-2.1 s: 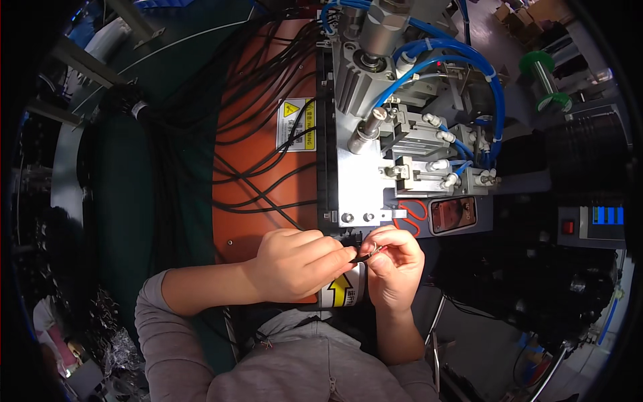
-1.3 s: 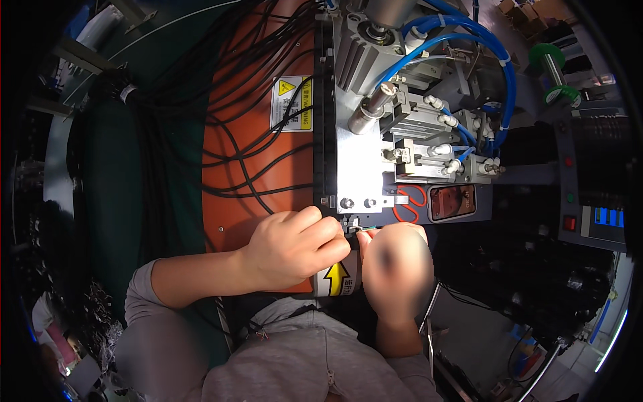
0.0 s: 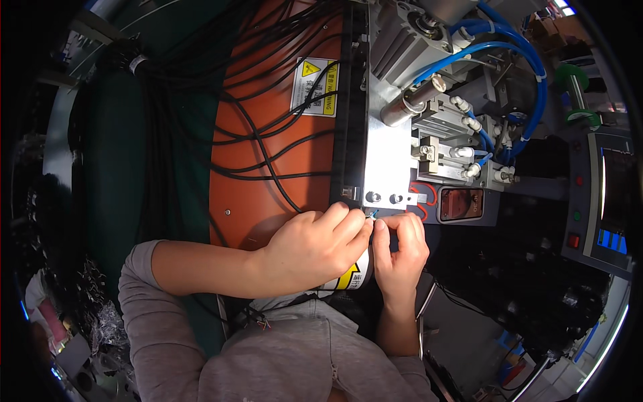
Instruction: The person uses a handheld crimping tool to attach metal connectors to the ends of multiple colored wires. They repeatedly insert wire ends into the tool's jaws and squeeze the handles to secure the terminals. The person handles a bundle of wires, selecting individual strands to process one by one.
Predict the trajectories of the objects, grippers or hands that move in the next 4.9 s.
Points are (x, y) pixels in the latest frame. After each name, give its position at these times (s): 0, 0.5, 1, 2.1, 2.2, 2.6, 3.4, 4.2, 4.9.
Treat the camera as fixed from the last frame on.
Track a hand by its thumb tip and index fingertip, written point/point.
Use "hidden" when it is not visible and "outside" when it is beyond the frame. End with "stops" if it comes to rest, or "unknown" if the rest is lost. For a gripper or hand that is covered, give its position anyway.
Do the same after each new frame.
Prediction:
bundle of black cables: (159, 95) (159, 95) (159, 95) (159, 95) (164, 84) (180, 52) (216, 90) (197, 84) (218, 115)
single black cable: (276, 179) (279, 171) (274, 166) hidden hidden hidden hidden hidden hidden
left hand: (343, 242)/(364, 220) (345, 232)/(357, 219) (336, 227)/(353, 216) (194, 86)/(166, 50) (161, 87)/(139, 76) (154, 27)/(164, 29) (262, 159)/(284, 110) (340, 240)/(353, 227) (348, 249)/(354, 233)
right hand: (377, 223)/(380, 226) (374, 215)/(376, 218) (367, 217)/(375, 216) (253, 242)/(246, 207) (225, 202)/(225, 160) (158, 134)/(168, 125) (392, 240)/(335, 235) (381, 226)/(388, 220) (370, 234)/(386, 228)

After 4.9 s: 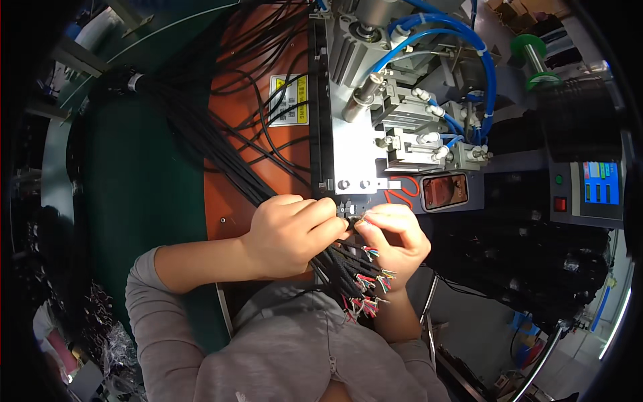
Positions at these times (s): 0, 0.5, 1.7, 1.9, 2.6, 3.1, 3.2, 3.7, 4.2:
bundle of black cables: (206, 136) (209, 144) (209, 150) (206, 149) (209, 140) (207, 145) stops
left hand: (335, 241)/(338, 224) (335, 233)/(336, 230) (330, 230)/(342, 214) (334, 231)/(347, 212) (337, 234)/(341, 220) (338, 232)/(337, 223) (335, 233)/(335, 225) (333, 237)/(351, 218) (331, 235)/(345, 216)
right hand: (353, 224)/(366, 216) (355, 222)/(368, 222) (362, 211)/(365, 215) (365, 210)/(368, 212) (288, 302)/(290, 272) (348, 227)/(365, 217) (349, 226)/(363, 219) (362, 218)/(367, 214) (361, 210)/(363, 214)

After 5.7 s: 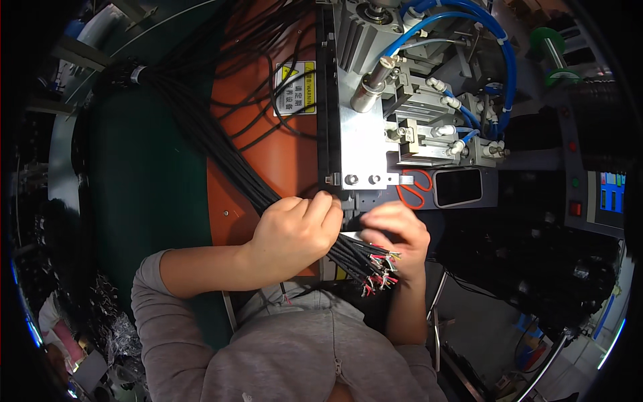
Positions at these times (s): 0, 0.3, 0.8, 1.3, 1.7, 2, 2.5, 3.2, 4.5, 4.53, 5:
bundle of black cables: (208, 136) (212, 135) (207, 134) (211, 135) (209, 139) (208, 138) (205, 140) (200, 123) (200, 130) (199, 130) (206, 138)
left hand: (326, 218)/(332, 205) (347, 235)/(360, 216) (352, 239)/(352, 222) (345, 235)/(349, 223) (340, 230)/(354, 217) (341, 231)/(358, 212) (341, 226)/(356, 209) (332, 216)/(332, 204) (345, 238)/(345, 224) (343, 238)/(345, 224) (338, 233)/(355, 216)
right hand: (366, 230)/(370, 218) (375, 225)/(387, 221) (360, 240)/(390, 210) (364, 221)/(382, 215) (371, 232)/(380, 228) (376, 206)/(379, 204) (371, 203)/(373, 208) (389, 200)/(398, 194) (366, 221)/(377, 209) (366, 218)/(378, 209) (377, 226)/(384, 223)

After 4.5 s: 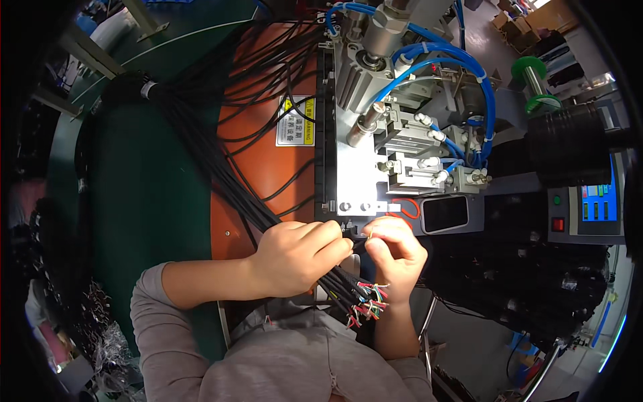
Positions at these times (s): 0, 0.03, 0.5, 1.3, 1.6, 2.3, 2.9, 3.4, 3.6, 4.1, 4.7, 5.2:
left hand: (338, 260)/(338, 247) (336, 259)/(338, 247) (332, 255)/(348, 240) (330, 253)/(348, 233) (336, 245)/(347, 233) (339, 253)/(338, 244) (348, 264)/(358, 246) (347, 263)/(343, 253) (347, 261)/(338, 254) (334, 257)/(351, 244) (330, 254)/(350, 233) (334, 243)/(339, 234)
right hand: (357, 244)/(368, 233) (358, 242)/(369, 233) (368, 249)/(375, 247) (364, 230)/(366, 235) (361, 230)/(362, 236) (369, 275)/(376, 266) (378, 253)/(386, 246) (355, 251)/(363, 243) (360, 248)/(373, 243) (369, 251)/(374, 249) (362, 230)/(365, 234) (366, 228)/(370, 235)

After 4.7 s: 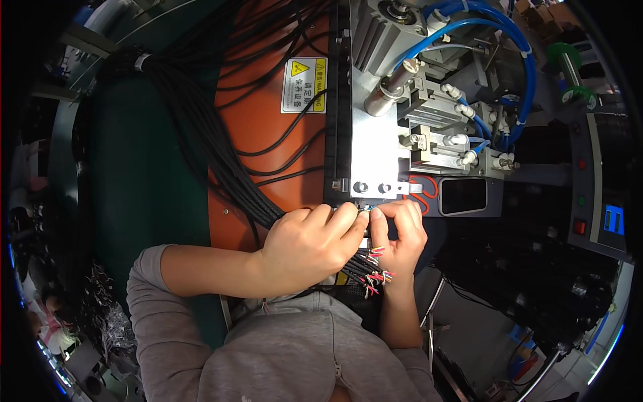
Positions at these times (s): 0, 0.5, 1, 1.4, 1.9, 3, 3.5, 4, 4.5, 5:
bundle of black cables: (209, 136) (207, 129) (200, 124) (193, 120) (200, 125) (204, 125) (209, 133) (211, 136) (207, 128) (205, 127)
left hand: (339, 235)/(363, 213) (344, 223)/(350, 214) (347, 231)/(344, 229) (347, 242)/(361, 227) (350, 236)/(353, 221) (353, 241)/(354, 223) (347, 237)/(364, 222) (348, 230)/(363, 213) (349, 228)/(353, 218) (348, 226)/(357, 215)
right hand: (376, 209)/(379, 214) (380, 206)/(383, 214) (380, 242)/(387, 234) (371, 233)/(385, 230) (357, 233)/(376, 211) (368, 221)/(384, 225) (381, 219)/(383, 215) (377, 209)/(382, 213) (378, 205)/(382, 204) (374, 210)/(377, 203)

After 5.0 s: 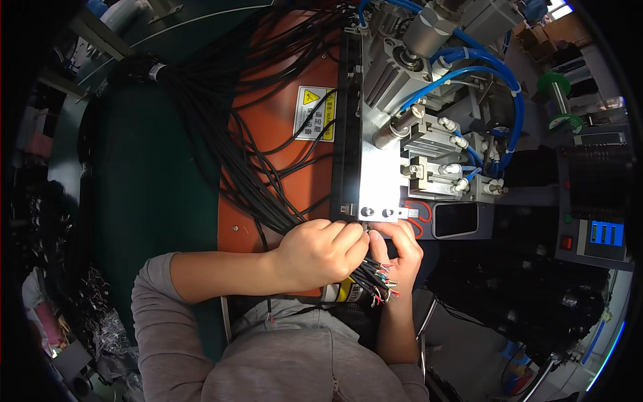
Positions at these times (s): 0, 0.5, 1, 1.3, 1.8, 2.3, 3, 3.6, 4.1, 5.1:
bundle of black cables: (219, 145) (220, 148) (233, 143) (229, 137) (221, 145) (227, 144) (227, 148) (226, 151) (223, 152) (232, 147)
left hand: (349, 247)/(357, 236) (345, 247)/(354, 235) (343, 251)/(338, 240) (351, 256)/(362, 239) (344, 253)/(358, 236) (355, 261)/(351, 250) (355, 261)/(351, 253) (341, 254)/(362, 242) (342, 249)/(361, 235) (353, 267)/(370, 252)
right hand: (373, 232)/(375, 226) (372, 233)/(377, 230) (377, 258)/(385, 259) (281, 301)/(266, 290) (356, 258)/(368, 247) (353, 256)/(368, 246) (368, 254)/(380, 247) (376, 248)/(380, 243) (376, 232)/(377, 235) (365, 258)/(378, 255)

